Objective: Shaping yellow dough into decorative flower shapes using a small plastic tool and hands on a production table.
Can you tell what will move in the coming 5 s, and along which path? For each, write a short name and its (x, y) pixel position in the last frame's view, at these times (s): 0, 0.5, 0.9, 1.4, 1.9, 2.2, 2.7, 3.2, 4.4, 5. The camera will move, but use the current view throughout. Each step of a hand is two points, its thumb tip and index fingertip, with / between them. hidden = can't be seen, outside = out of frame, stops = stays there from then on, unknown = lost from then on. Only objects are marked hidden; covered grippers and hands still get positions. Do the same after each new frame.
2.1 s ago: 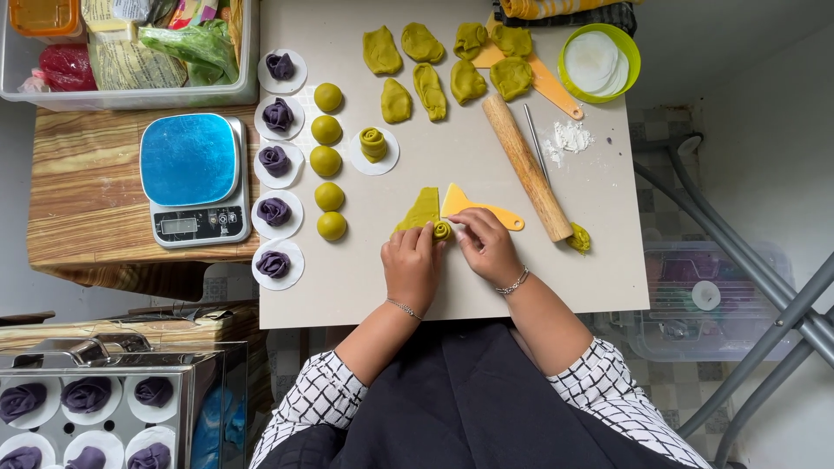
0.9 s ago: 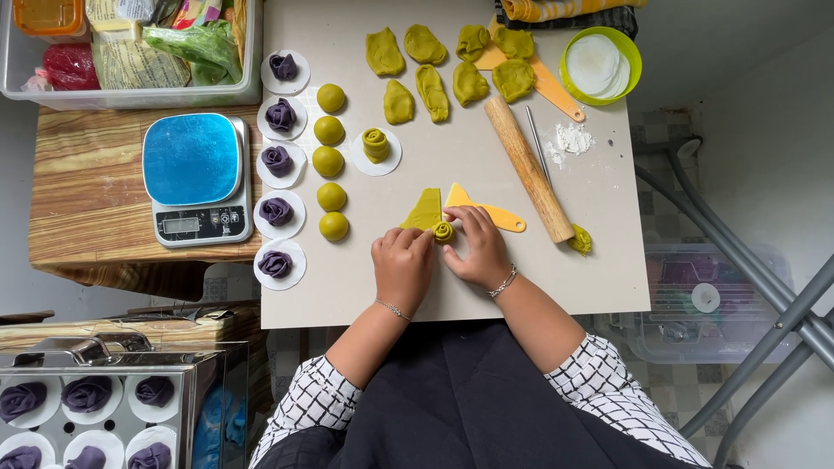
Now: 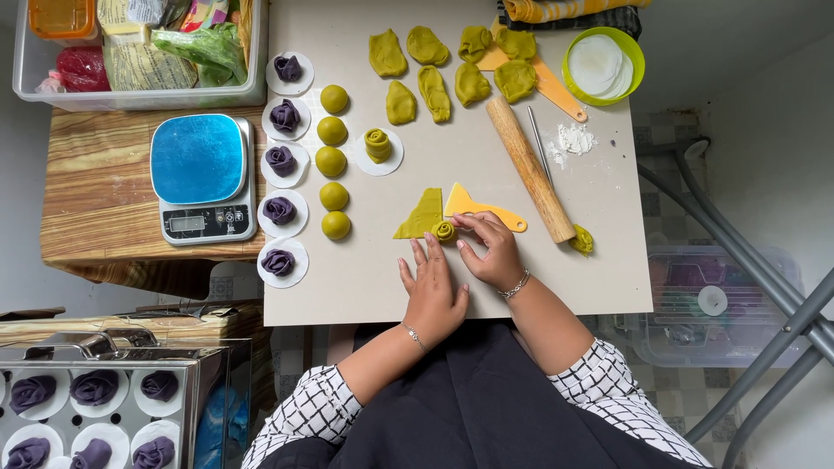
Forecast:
left hand: (464, 291)/(433, 239) (465, 294)/(434, 241) (457, 292)/(424, 242) (460, 294)/(425, 244) (472, 291)/(422, 247) (472, 290)/(424, 248) (466, 292)/(421, 245) (471, 297)/(425, 247) (454, 290)/(415, 240) (463, 296)/(440, 245)

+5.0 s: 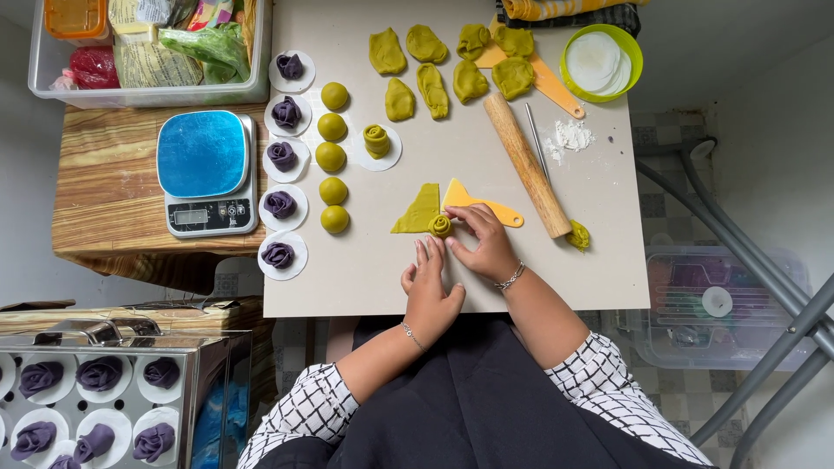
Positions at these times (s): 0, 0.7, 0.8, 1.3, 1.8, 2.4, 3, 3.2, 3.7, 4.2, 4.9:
left hand: (459, 289)/(437, 239) (430, 255)/(428, 227) (428, 256)/(430, 230) (433, 257)/(428, 221) (436, 261)/(432, 220) (438, 237)/(431, 209) (434, 234)/(423, 203) (432, 228)/(420, 201) (425, 219)/(401, 196) (425, 215)/(403, 188) (437, 242)/(435, 219)
right hand: (448, 241)/(445, 210) (446, 243)/(446, 209) (446, 240)/(448, 209) (444, 236)/(447, 209) (441, 242)/(443, 208) (470, 213)/(462, 207) (471, 211)/(463, 209) (470, 210)/(463, 209) (469, 209)/(462, 208) (471, 210)/(463, 209) (445, 237)/(447, 214)

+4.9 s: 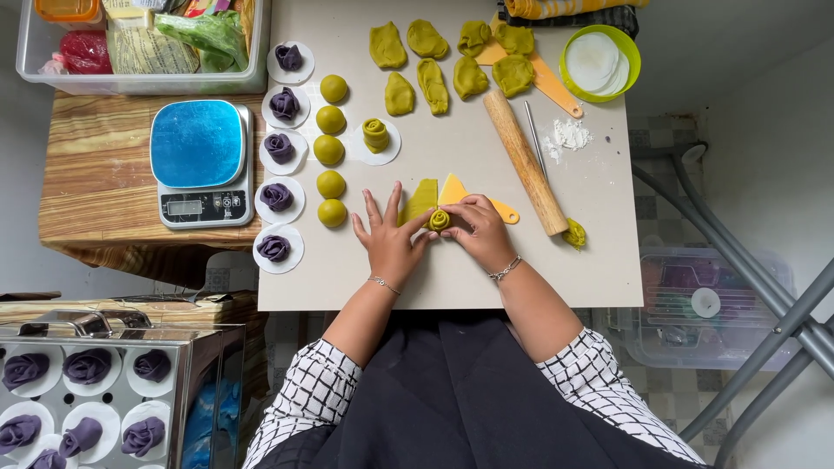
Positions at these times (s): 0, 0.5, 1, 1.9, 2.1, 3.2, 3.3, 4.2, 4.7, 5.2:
thin metal rod: (537, 139) (537, 139) (537, 139) (537, 140) (536, 144) (465, 142) (431, 175) (422, 217) (424, 210) (423, 202)
small orange plastic scraper: (473, 201) (473, 201) (473, 208) (491, 193) stops
left hand: (434, 236)/(432, 213) (436, 233)/(432, 215) (435, 234)/(428, 219) (437, 233)/(419, 207) (438, 233)/(420, 207) (372, 217)/(369, 195) (369, 218)/(357, 194) (441, 260)/(426, 228) (446, 264)/(424, 226) (458, 258)/(416, 221)
right hand: (442, 232)/(445, 209) (449, 229)/(449, 213) (480, 216)/(471, 204) (549, 178)/(558, 174) (554, 179)/(557, 179) (516, 155)/(513, 158) (473, 162)/(470, 166) (445, 190)/(446, 194) (451, 195)/(443, 198) (454, 195)/(434, 193)

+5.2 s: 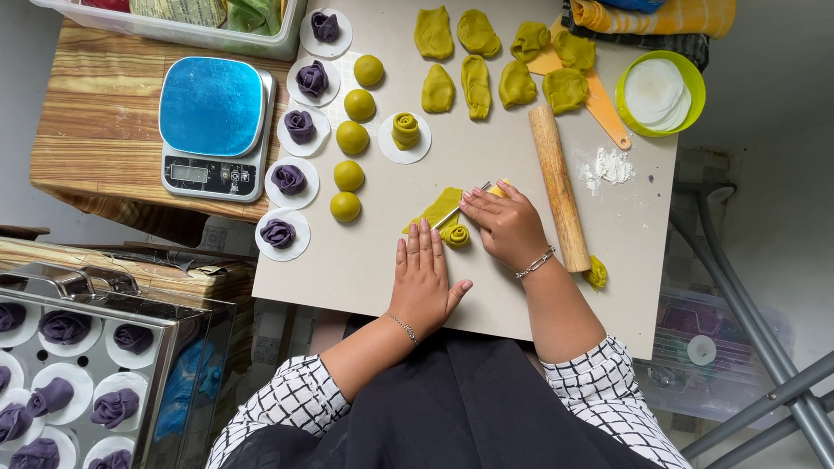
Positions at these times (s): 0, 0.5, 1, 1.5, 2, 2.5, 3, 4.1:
thin metal rod: (447, 218) (445, 224) (444, 214) (440, 219) (440, 218) (440, 209) (434, 213) (431, 210)
left hand: (473, 282)/(435, 234) (480, 308)/(444, 251) (476, 307)/(437, 243) (477, 303)/(441, 245) (480, 302)/(436, 240) (474, 283)/(428, 228) (481, 292)/(435, 239) (474, 277)/(425, 229)
right hand: (481, 215)/(460, 209) (482, 216)/(462, 212) (479, 213)/(454, 203) (483, 214)/(456, 207) (484, 216)/(456, 205) (481, 210)/(448, 194) (483, 209)/(456, 203) (473, 207)/(444, 195)

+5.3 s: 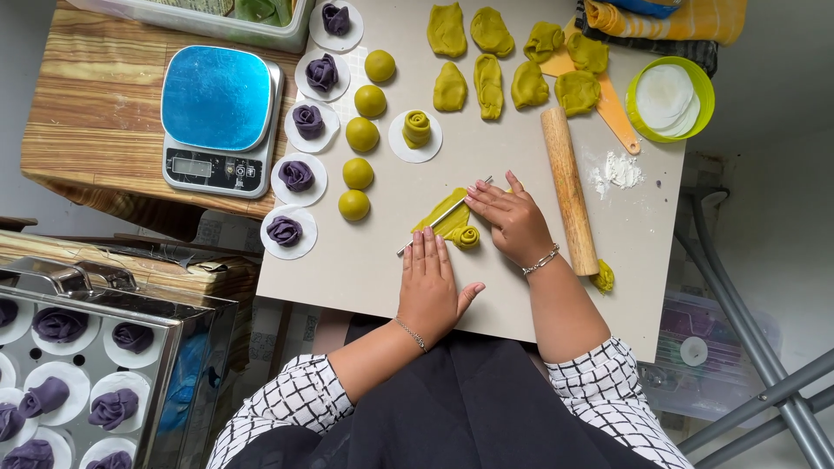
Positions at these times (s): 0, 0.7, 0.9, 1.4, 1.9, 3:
thin metal rod: (444, 216) (446, 216) (444, 213) (451, 230) (450, 233) (449, 216)
right hand: (492, 209)/(464, 203) (497, 207)/(468, 204) (489, 207)/(462, 200) (487, 202)/(488, 206) (494, 208)/(487, 212) (494, 213)/(470, 196)

